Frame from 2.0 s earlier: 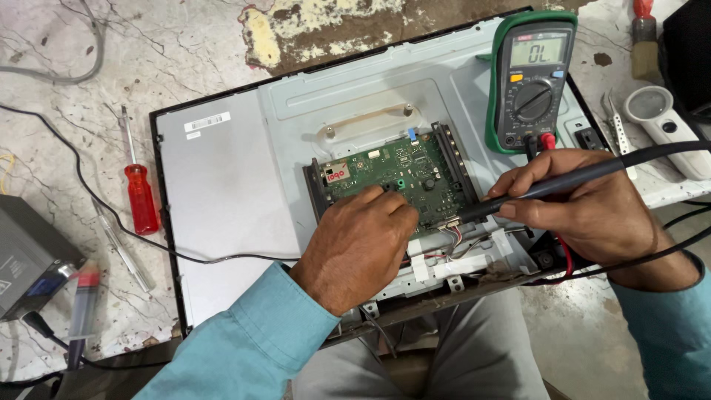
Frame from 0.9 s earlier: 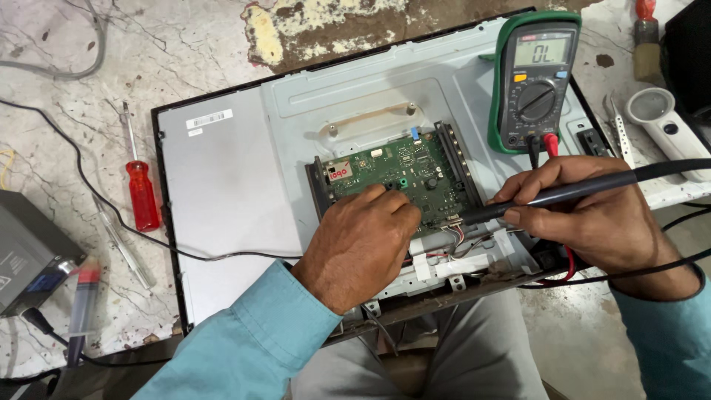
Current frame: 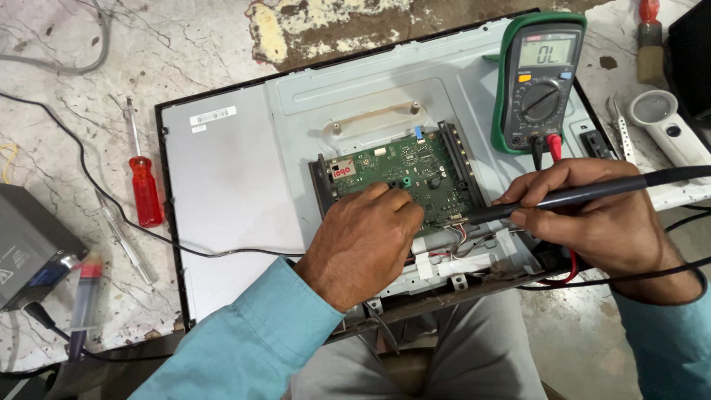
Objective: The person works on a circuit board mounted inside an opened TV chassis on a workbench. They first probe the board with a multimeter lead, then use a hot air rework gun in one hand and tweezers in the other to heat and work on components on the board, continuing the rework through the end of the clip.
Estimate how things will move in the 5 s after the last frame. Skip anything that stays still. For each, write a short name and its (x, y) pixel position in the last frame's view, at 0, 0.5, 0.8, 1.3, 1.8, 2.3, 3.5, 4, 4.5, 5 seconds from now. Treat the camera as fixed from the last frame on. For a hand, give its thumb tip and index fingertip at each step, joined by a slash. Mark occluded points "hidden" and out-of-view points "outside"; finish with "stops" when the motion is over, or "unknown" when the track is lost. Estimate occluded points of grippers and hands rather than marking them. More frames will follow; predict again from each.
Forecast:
black soldering iron: (549, 201) (552, 200) (551, 200) (551, 200) (551, 200) (550, 199) (550, 200) (555, 178) (558, 216) (560, 205)
left hand: (405, 238)/(403, 228) (413, 239)/(409, 234) (414, 241)/(410, 234) (415, 236)/(412, 231) (416, 235)/(412, 232) (416, 236)/(414, 231) (414, 231)/(408, 224) (399, 207)/(405, 197) (378, 230)/(372, 224) (405, 309)/(393, 303)
right hand: (525, 220)/(529, 211) (527, 217)/(531, 213) (527, 218)/(530, 212) (526, 220)/(531, 214) (528, 219)/(531, 213) (527, 219)/(529, 213) (529, 218)/(531, 212) (547, 179)/(549, 173) (550, 225)/(561, 210) (535, 214)/(545, 201)

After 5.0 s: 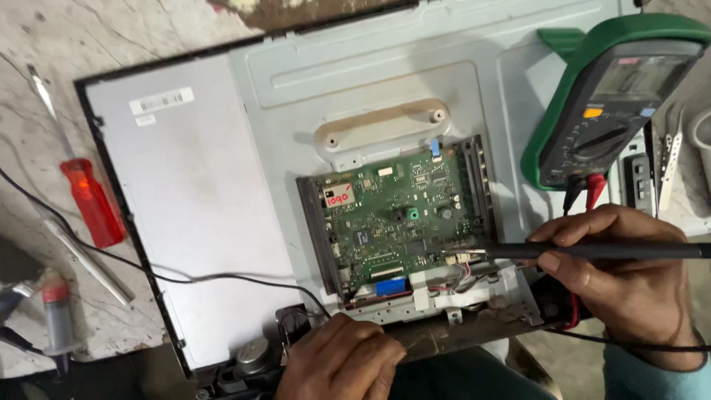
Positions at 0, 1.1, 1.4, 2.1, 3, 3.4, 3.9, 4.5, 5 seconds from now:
black soldering iron: (578, 251) (572, 242) (572, 242) (571, 243) (570, 238) stops
left hand: (400, 350)/(388, 347) (401, 350)/(389, 338) (397, 349)/(390, 336) (399, 345)/(388, 337) outside/(415, 399) outside/(406, 391) outside/(387, 395) (371, 340)/(338, 345) (371, 336)/(337, 333)
right hand: (548, 254)/(563, 240) (542, 255)/(551, 240) (541, 254)/(552, 241) (542, 251)/(548, 238) (542, 244)/(545, 231) (543, 234)/(543, 227) (541, 235)/(541, 229) (539, 239)/(541, 231) (539, 242)/(541, 232)

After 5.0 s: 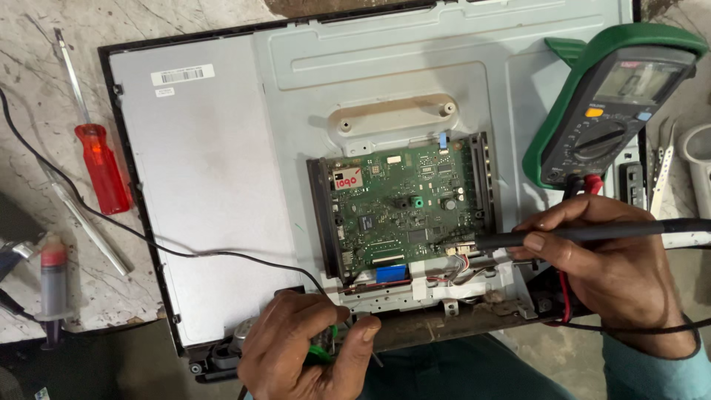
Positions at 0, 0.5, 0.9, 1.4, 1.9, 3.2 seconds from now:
black soldering iron: (562, 236) (564, 237) (562, 237) (567, 238) (562, 237) (573, 260)
right hand: (537, 239)/(539, 230) (537, 239)/(538, 231) (537, 240)/(539, 231) (540, 241)/(542, 230) (536, 238)/(539, 229) (543, 272)/(557, 263)

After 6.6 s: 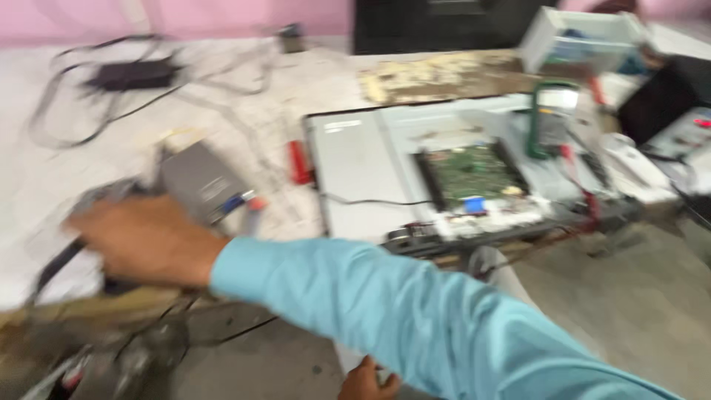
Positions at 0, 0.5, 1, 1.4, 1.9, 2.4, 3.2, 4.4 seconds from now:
black soldering iron: (76, 248) (104, 229) (134, 209) (134, 209) (134, 209) (134, 209) hidden hidden
green solder wire spool: (381, 378) (334, 359) (279, 337) (289, 249) (290, 221) (298, 201) stops
black hot air rework gun: hidden outside hidden hidden hidden hidden (634, 113) (523, 87)
right hand: (96, 249)/(67, 226) (543, 194)/(576, 142) (618, 149)/(652, 119) (639, 170)/(670, 138) unknown

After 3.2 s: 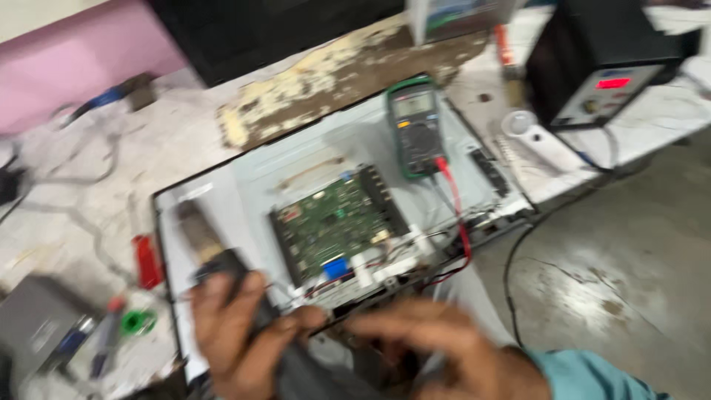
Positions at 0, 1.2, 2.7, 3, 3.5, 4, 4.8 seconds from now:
black hot air rework gun: (261, 322) (297, 159) (287, 171) (291, 167) (311, 158) (313, 157) (307, 161)
metal tweezers: (510, 159) hidden (411, 211) (401, 208) (404, 211) stops
left hand: (315, 297)/(275, 317) (346, 175)/(346, 187) (329, 183)/(335, 198) (326, 185)/(335, 192) (329, 182)/(333, 185) (332, 180)/(338, 188) (335, 185)/(338, 187)
right hand: (404, 396)/(367, 318) (566, 151)/(559, 140) (395, 226)/(386, 214) (391, 224)/(381, 212) (396, 228)/(392, 216) (399, 231)/(392, 219) (402, 233)/(398, 219)

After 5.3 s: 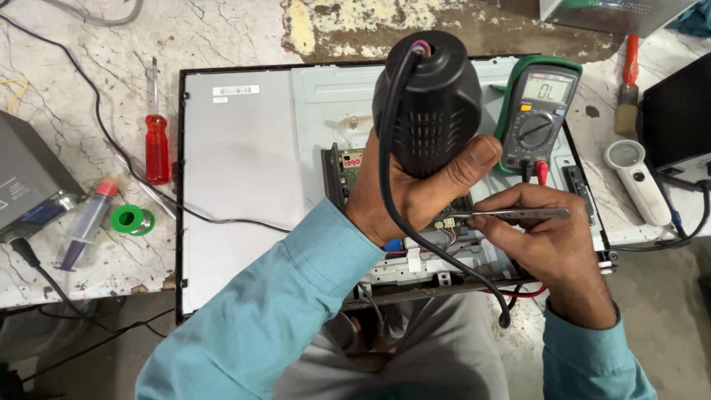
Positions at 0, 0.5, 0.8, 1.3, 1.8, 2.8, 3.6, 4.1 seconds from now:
black hot air rework gun: (428, 108) (429, 108) (430, 107) (436, 106) (435, 106) (400, 122) (420, 115) (450, 103)
metal tweezers: (511, 213) (502, 216) (496, 218) (493, 220) (498, 220) (490, 220) (499, 218) (499, 219)
left hand: (494, 157)/(476, 156) (496, 156)/(475, 157) (501, 153)/(478, 158) (506, 153)/(488, 148) (506, 154)/(484, 154) (470, 167)/(468, 159) (494, 160)/(473, 142) (506, 157)/(494, 138)
right hand: (483, 225)/(481, 212) (476, 226)/(476, 215) (474, 232)/(471, 219) (471, 231)/(469, 221) (477, 229)/(477, 220) stops

